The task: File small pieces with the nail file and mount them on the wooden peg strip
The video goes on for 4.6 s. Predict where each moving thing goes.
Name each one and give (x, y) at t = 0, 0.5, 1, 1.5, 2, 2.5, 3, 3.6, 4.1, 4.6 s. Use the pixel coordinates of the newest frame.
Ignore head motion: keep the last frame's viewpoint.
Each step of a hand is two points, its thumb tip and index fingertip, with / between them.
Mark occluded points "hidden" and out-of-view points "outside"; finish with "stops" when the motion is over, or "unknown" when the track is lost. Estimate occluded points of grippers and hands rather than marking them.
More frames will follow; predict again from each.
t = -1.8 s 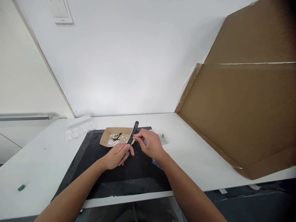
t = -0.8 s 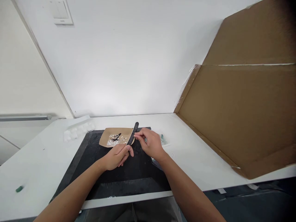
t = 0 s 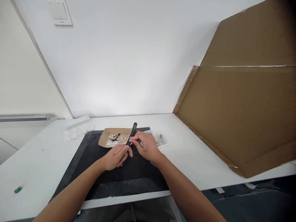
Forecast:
small artificial nail tip: (129, 139) (130, 139) (128, 142) (128, 142) (128, 142) (129, 140) (130, 139) (134, 135) stops
right hand: (131, 139)/(132, 140) (133, 138)/(133, 140) (130, 141)/(131, 142) (130, 142)/(131, 144) (130, 141)/(132, 143) (131, 139)/(132, 141) (132, 138)/(133, 140) (135, 134)/(136, 136) stops

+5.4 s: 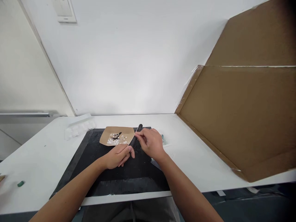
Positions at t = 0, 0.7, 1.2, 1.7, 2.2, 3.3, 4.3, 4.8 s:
black curved nail file: (134, 139) (133, 137) (133, 136) (127, 132) (114, 120) (119, 134) (119, 137) (119, 137)
small artificial nail tip: (135, 134) (131, 139) (131, 140) (133, 138) (134, 135) (152, 130) hidden hidden
left hand: (132, 146)/(133, 158) (131, 145)/(133, 156) (130, 144)/(133, 156) (127, 139)/(130, 145) (113, 129)/(110, 132) (114, 131)/(113, 135) unknown
right hand: (136, 134)/(138, 136) (133, 139)/(134, 141) (133, 139)/(134, 141) (134, 139)/(135, 140) (135, 136)/(135, 136) (154, 130)/(151, 130) unknown

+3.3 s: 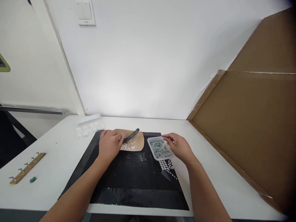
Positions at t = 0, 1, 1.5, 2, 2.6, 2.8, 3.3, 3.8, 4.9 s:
wooden strip with metal pegs: (28, 168) (28, 168) hidden hidden (123, 164) (128, 170) (136, 167) (140, 164) (141, 164)

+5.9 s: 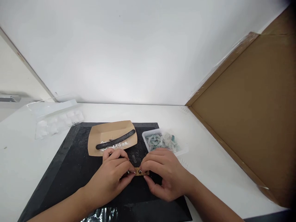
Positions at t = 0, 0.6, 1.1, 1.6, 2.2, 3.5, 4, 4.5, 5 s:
left hand: (134, 170)/(134, 173) (134, 170)/(131, 172) (133, 170)/(129, 175) (134, 172)/(133, 176) (133, 170)/(132, 173) (129, 182)/(120, 175) (124, 178)/(117, 176) (126, 168)/(126, 169) (124, 158)/(135, 153)
right hand: (149, 178)/(144, 176) (150, 181)/(143, 178) (149, 180)/(143, 178) (149, 179)/(143, 177) (152, 177)/(148, 176) (152, 180)/(146, 178) (152, 175)/(148, 173) (189, 148)/(165, 145) (197, 163)/(186, 153)

